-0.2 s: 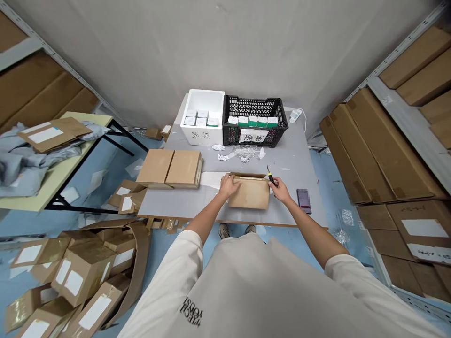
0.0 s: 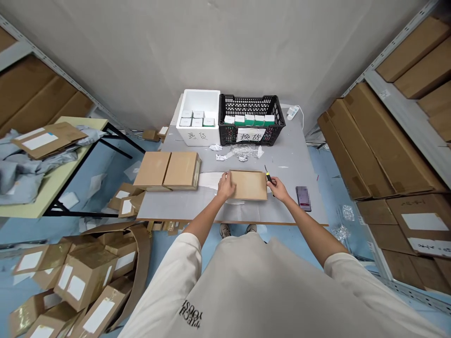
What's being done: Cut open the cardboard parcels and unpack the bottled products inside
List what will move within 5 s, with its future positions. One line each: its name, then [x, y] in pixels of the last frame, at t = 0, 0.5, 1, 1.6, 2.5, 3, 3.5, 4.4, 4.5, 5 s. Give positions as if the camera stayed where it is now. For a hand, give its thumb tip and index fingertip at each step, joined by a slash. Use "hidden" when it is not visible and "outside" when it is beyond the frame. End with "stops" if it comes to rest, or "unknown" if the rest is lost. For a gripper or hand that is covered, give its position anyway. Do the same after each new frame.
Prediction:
small taped cardboard parcel: [248, 186] [248, 184] [249, 186] [247, 174] [246, 171] [244, 171] [245, 171] stops
black and yellow utility knife: [268, 177] [267, 184] [272, 177] [267, 171] [245, 165] [243, 165] [243, 166] [252, 166] [253, 166] [270, 166]
left hand: [235, 183]/[231, 173] [236, 197]/[227, 178] [235, 183]/[228, 174] [232, 179]/[233, 170] [234, 185]/[238, 174] stops
right hand: [268, 182]/[269, 179] [267, 189]/[268, 186] [270, 178]/[271, 177] [266, 175]/[267, 171] [244, 168]/[244, 169] [242, 168]/[243, 169] [242, 169]/[242, 170] [250, 169]/[252, 170] [252, 169]/[254, 170] [270, 168]/[270, 169]

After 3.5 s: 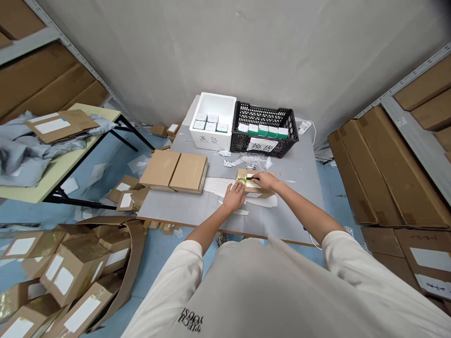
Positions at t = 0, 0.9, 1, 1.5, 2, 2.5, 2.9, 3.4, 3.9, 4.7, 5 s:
black and yellow utility knife: [253, 177] [262, 179] [263, 179] [281, 180] [292, 184] [296, 188] [292, 188] [283, 191] [289, 205] [286, 195] [283, 195]
left hand: [244, 197]/[247, 185] [243, 196]/[246, 186] [243, 196]/[245, 186] [244, 196]/[246, 184] [244, 196]/[247, 185] [264, 195]/[265, 182] [263, 195]/[265, 184] [256, 198]/[259, 187] [256, 197]/[259, 187] [258, 185]/[259, 181] [258, 186]/[258, 178]
right hand: [252, 180]/[252, 181] [261, 181]/[261, 182] [262, 182]/[263, 183] [281, 184]/[280, 184] [293, 187]/[294, 188] [297, 190]/[297, 192] [294, 191]/[292, 192] [285, 194]/[283, 196] [286, 203]/[284, 207] [287, 198]/[284, 196] [284, 200]/[282, 194]

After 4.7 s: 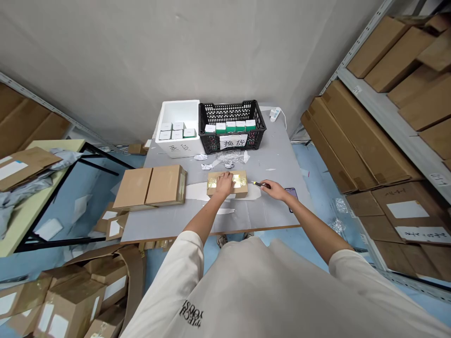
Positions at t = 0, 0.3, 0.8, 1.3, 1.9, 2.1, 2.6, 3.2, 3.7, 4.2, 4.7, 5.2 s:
black and yellow utility knife: [261, 184] [258, 185] [257, 184] [258, 181] [261, 174] [260, 172] [235, 175] [241, 188] [248, 177] [248, 185] [256, 187] [256, 185]
left hand: [233, 181]/[233, 177] [233, 182]/[233, 174] [233, 180]/[233, 172] [233, 180]/[233, 173] [234, 181]/[233, 172] [235, 184]/[233, 173] [221, 195]/[219, 186] [224, 187]/[223, 180] [241, 199]/[233, 180] [227, 201]/[232, 185] [236, 200]/[238, 189] [236, 202]/[237, 190]
right hand: [262, 187]/[260, 186] [260, 189]/[257, 184] [258, 188]/[256, 183] [260, 184]/[257, 179] [264, 178]/[262, 172] [261, 177]/[260, 172] [237, 180]/[238, 177] [242, 192]/[243, 190] [248, 182]/[250, 181] [246, 185]/[248, 187] [257, 190]/[257, 191] [259, 187]/[257, 187]

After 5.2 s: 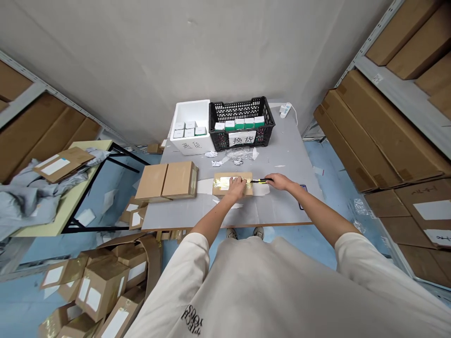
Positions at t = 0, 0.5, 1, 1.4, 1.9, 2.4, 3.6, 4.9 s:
black and yellow utility knife: [264, 180] [259, 180] [269, 192] [270, 193] [267, 194] [264, 186] [260, 185] [275, 185]
left hand: [244, 196]/[245, 184] [243, 196]/[246, 185] [244, 196]/[245, 185] [244, 197]/[246, 186] [244, 195]/[247, 183] [238, 183]/[241, 174] [238, 181]/[241, 173] [226, 192]/[225, 184]
right hand: [267, 182]/[265, 182] [263, 182]/[262, 183] [264, 191]/[267, 194] [266, 193]/[268, 196] [261, 191]/[264, 194] [267, 187]/[265, 188] [262, 188]/[260, 183] [274, 190]/[277, 188]

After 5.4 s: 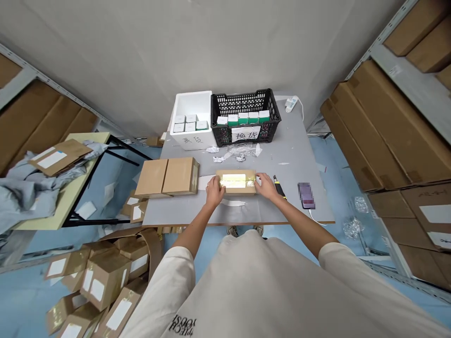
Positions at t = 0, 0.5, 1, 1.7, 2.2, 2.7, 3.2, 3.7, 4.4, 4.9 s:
left hand: [223, 187]/[219, 177] [222, 188]/[218, 174] [222, 188]/[215, 175] [219, 189]/[219, 188] [222, 198]/[232, 189] [220, 199]/[213, 178] [220, 198]/[221, 170] [224, 200]/[221, 173] stops
right hand: [256, 182]/[255, 176] [253, 183]/[251, 175] [252, 168]/[251, 165] [250, 172]/[249, 171] [242, 179]/[250, 169] [243, 180]/[249, 169] [260, 179]/[261, 169] [247, 177]/[244, 172] [233, 193]/[227, 187] [230, 193]/[226, 184]

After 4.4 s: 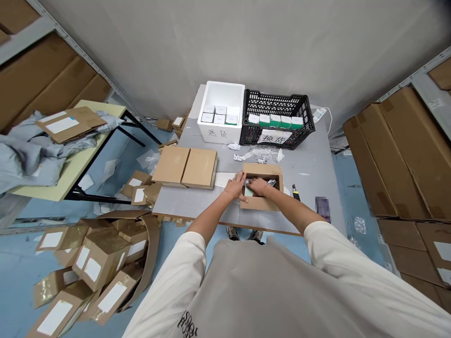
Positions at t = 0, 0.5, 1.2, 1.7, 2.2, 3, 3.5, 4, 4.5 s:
green and white product box: [251, 192] [250, 188] [263, 180] [321, 157] [297, 181] stops
left hand: [248, 202]/[248, 173] [248, 202]/[248, 173] [247, 201]/[248, 172] [247, 201]/[248, 173] [249, 199]/[248, 182] [251, 199]/[252, 188] [255, 202]/[252, 194] [252, 196]/[256, 179] [247, 194]/[247, 185]
right hand: [255, 195]/[249, 188] [250, 196]/[247, 184] [263, 181]/[269, 173] [318, 158]/[334, 156] [294, 180]/[304, 179] [296, 190]/[301, 178] [277, 202]/[277, 194] [277, 197]/[277, 193] [277, 195]/[278, 187]

